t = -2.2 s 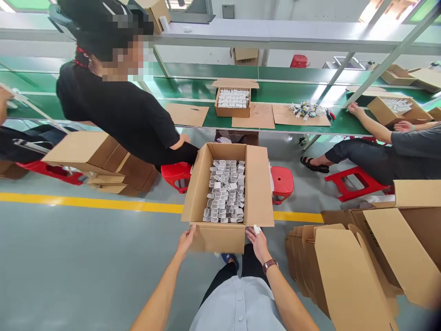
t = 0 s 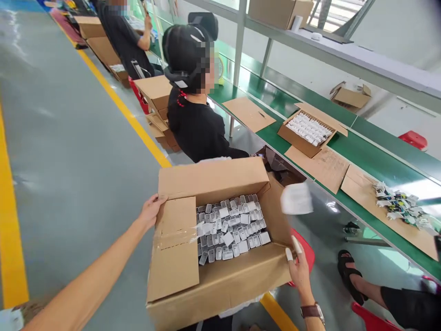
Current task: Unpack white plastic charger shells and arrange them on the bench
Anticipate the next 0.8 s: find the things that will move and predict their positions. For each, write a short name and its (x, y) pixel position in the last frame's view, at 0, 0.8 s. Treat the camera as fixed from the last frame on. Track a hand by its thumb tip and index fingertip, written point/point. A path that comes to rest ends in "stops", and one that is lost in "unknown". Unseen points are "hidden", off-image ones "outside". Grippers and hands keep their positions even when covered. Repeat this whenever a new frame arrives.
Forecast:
right hand: (289, 250)/(291, 240) (283, 239)/(288, 239)

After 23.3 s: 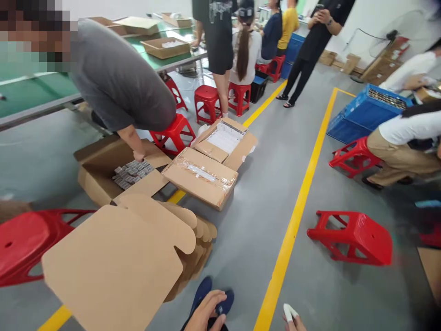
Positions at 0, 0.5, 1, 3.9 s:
closed taped cardboard box: (201, 177) (201, 177) (203, 172) outside
left hand: (224, 310)/(228, 296) (225, 204)/(214, 210) unknown

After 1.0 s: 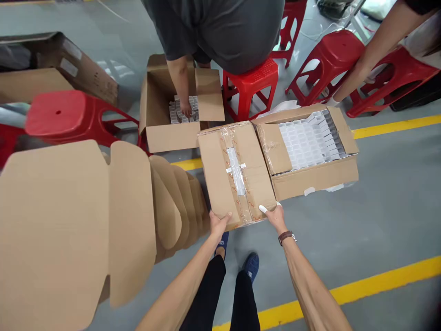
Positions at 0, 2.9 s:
closed taped cardboard box: (236, 175) (76, 268)

